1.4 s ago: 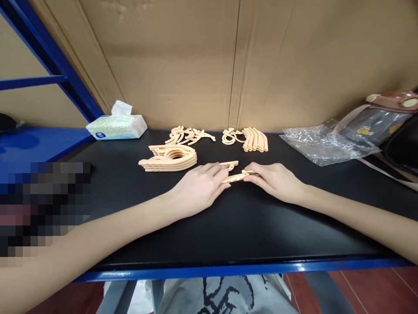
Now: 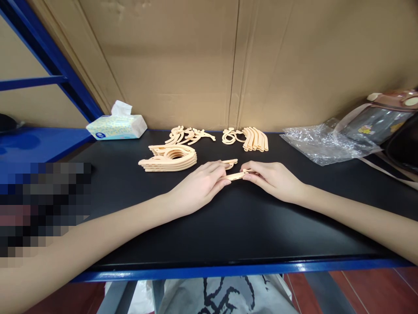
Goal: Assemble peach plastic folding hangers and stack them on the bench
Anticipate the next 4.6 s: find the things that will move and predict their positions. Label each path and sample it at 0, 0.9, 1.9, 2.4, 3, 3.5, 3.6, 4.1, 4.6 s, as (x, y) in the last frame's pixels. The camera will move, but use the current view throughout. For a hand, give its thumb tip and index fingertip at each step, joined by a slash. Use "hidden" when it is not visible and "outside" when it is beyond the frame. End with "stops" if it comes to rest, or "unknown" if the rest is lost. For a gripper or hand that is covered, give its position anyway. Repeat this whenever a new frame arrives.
left hand: (229, 182)/(225, 185) (230, 184)/(224, 188) (231, 185)/(231, 185) (231, 184)/(237, 173) (230, 183)/(233, 181) (229, 182)/(227, 187) (229, 182)/(227, 187) (231, 183)/(223, 181) (232, 188)/(224, 171)
right hand: (244, 177)/(242, 174) (245, 177)/(246, 178) (245, 181)/(246, 180) (246, 181)/(247, 180) (245, 181)/(249, 183) (244, 180)/(247, 181) (244, 180)/(247, 180) (253, 179)/(247, 182) (253, 184)/(246, 188)

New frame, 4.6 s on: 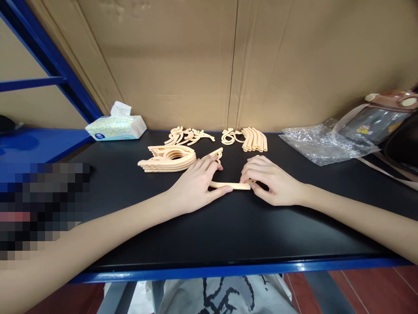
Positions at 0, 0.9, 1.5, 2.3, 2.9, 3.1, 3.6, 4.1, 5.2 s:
peach plastic folding hanger: (229, 180) (231, 181) (232, 183) (230, 176) (232, 175) (233, 176) (235, 180) (236, 183) (237, 186)
left hand: (231, 188)/(224, 172) (227, 191)/(227, 171) (234, 197)/(228, 167) (230, 192)/(234, 172) (230, 192)/(237, 173) (232, 197)/(239, 176) (231, 198)/(244, 177) (224, 193)/(243, 183) (230, 202)/(241, 177)
right hand: (253, 184)/(245, 188) (248, 179)/(248, 183) (246, 200)/(244, 193) (252, 176)/(239, 177) (251, 174)/(239, 174) (250, 174)/(240, 172) (249, 171)/(246, 171) (247, 172)/(244, 173) (242, 202)/(235, 179)

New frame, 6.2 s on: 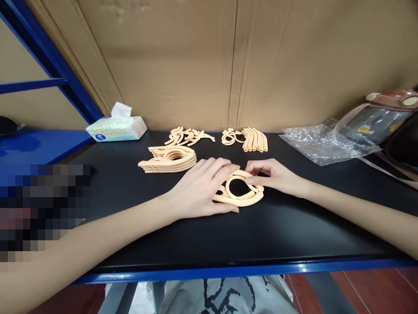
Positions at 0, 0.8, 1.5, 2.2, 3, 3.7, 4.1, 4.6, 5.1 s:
peach plastic folding hanger: (238, 188) (241, 191) (237, 187) (176, 135) (171, 151) stops
left hand: (240, 212)/(237, 170) (242, 217)/(241, 172) (233, 203)/(239, 166) (180, 145)/(178, 126) (170, 156)/(175, 144) (172, 158)/(176, 145) (171, 158)/(176, 146) (172, 161)/(175, 145) (168, 160)/(175, 139)
right hand: (245, 182)/(249, 183) (247, 179)/(250, 187) (251, 162)/(248, 173) (246, 172)/(245, 180) (245, 175)/(244, 182) stops

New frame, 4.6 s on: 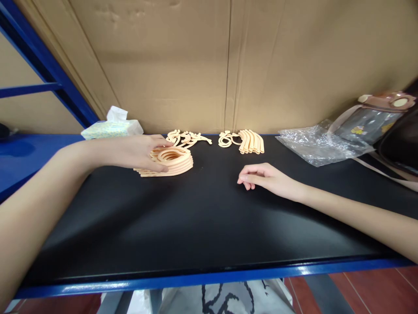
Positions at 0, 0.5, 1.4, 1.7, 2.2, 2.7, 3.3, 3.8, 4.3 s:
left hand: (168, 165)/(171, 149) (164, 164)/(171, 143) (219, 195)/(229, 177) (221, 197)/(230, 182) (221, 199)/(229, 183) unknown
right hand: (241, 178)/(239, 186) (240, 178)/(240, 186) (240, 179)/(240, 187) (240, 179)/(239, 187) (238, 183)/(238, 189) (242, 150)/(240, 153) (209, 142)/(207, 135) (240, 133)/(243, 129) (251, 137)/(253, 133)

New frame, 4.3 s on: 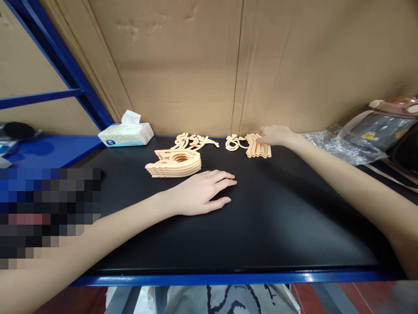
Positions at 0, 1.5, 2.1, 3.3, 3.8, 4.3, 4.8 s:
pair of curved peach hanger arms: (263, 142) (242, 173) (241, 174) stops
peach hanger piece with notched joint: (206, 141) (206, 141) (206, 141) (206, 141) (205, 142) (211, 140) (218, 133)
left hand: (230, 200)/(237, 185) (230, 199)/(235, 189) (228, 192)/(232, 177) (227, 191)/(227, 176) stops
right hand: (258, 141)/(260, 137) (240, 178)/(227, 164) (242, 179)/(231, 169) (214, 142)/(219, 140) (212, 147)/(216, 148) (224, 144)/(228, 142) (228, 137)/(232, 134)

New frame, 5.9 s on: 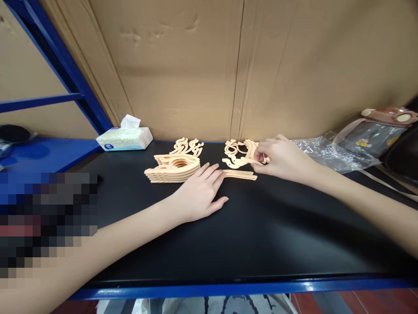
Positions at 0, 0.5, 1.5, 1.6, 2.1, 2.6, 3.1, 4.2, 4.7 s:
peach hanger piece with notched joint: (238, 162) (241, 189) (238, 195) (238, 196) (237, 195) (237, 190) (234, 186) stops
left hand: (227, 197)/(225, 175) (227, 191)/(235, 178) (229, 202)/(231, 197) (229, 203)/(231, 198) (230, 204)/(228, 198) (231, 201)/(233, 195) (228, 196)/(230, 190) (242, 229)/(253, 215) (242, 230)/(252, 215)
right hand: (255, 163)/(260, 165) (257, 189)/(262, 189) (247, 195)/(252, 195) (247, 196)/(252, 196) (247, 196)/(252, 196) (247, 189)/(250, 189) (246, 187)/(246, 186) (250, 166)/(250, 169) (231, 143)/(235, 143)

